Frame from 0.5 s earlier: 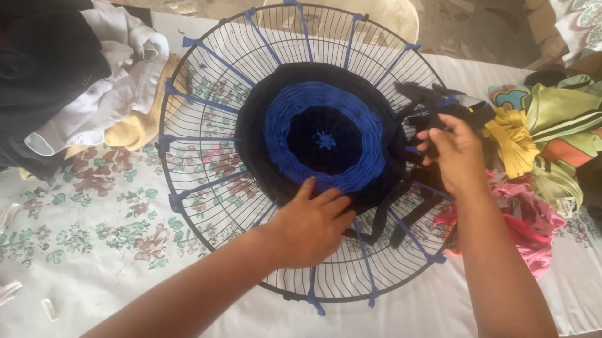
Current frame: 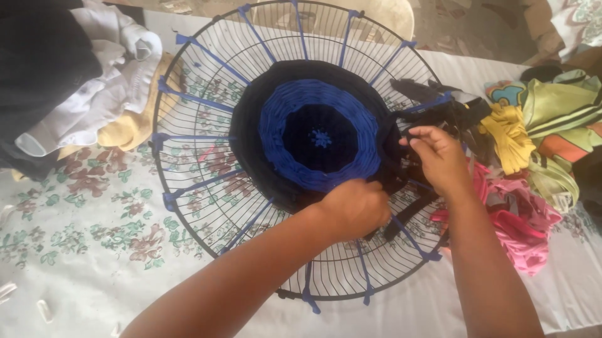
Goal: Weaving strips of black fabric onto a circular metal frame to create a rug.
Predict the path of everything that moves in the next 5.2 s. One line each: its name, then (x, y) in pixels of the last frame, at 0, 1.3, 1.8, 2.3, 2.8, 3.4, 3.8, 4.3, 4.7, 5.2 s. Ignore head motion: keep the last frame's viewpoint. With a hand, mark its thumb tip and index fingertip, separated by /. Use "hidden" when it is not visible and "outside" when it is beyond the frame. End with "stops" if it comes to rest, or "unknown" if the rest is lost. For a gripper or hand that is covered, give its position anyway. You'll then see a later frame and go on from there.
long black fabric strip: (392, 150) (367, 195) (348, 208) (344, 205) (343, 205) (359, 200) (405, 182) (401, 184) (401, 182) (413, 156)
left hand: (374, 218)/(374, 215) (339, 247)/(339, 248) (304, 239)/(303, 241) (309, 239)/(325, 226) (301, 242)/(308, 236) (301, 239)/(319, 227) (298, 241)/(319, 227) (298, 241)/(325, 224) (300, 240)/(328, 223) (301, 227)/(336, 208)
right hand: (413, 142)/(408, 134) (384, 230)/(381, 223) (360, 240)/(338, 220) (365, 240)/(352, 226) (350, 236)/(343, 193) (399, 180)/(397, 178) (481, 129)/(480, 133) (354, 224)/(357, 217) (354, 241)/(350, 217) (445, 147)/(440, 137)

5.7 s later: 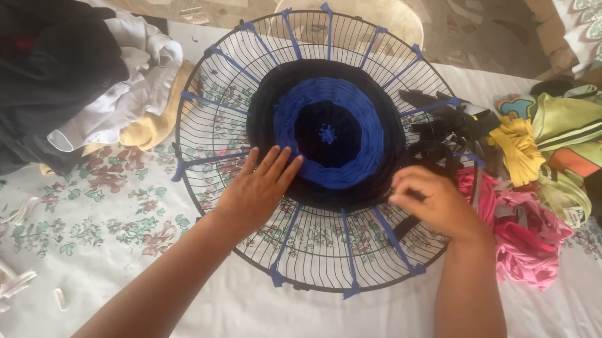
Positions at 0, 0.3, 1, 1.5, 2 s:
long black fabric strip: (421, 161) (423, 162) (394, 215) (368, 249) (372, 249)
left hand: (277, 193)/(300, 157) (287, 196)/(309, 169) (293, 199)/(300, 189) (299, 205)/(301, 205) (304, 218)/(306, 212)
right hand: (393, 201)/(400, 200) (392, 187)/(401, 186) (372, 199)/(381, 196) (334, 197)/(341, 198) (332, 203)/(331, 191)

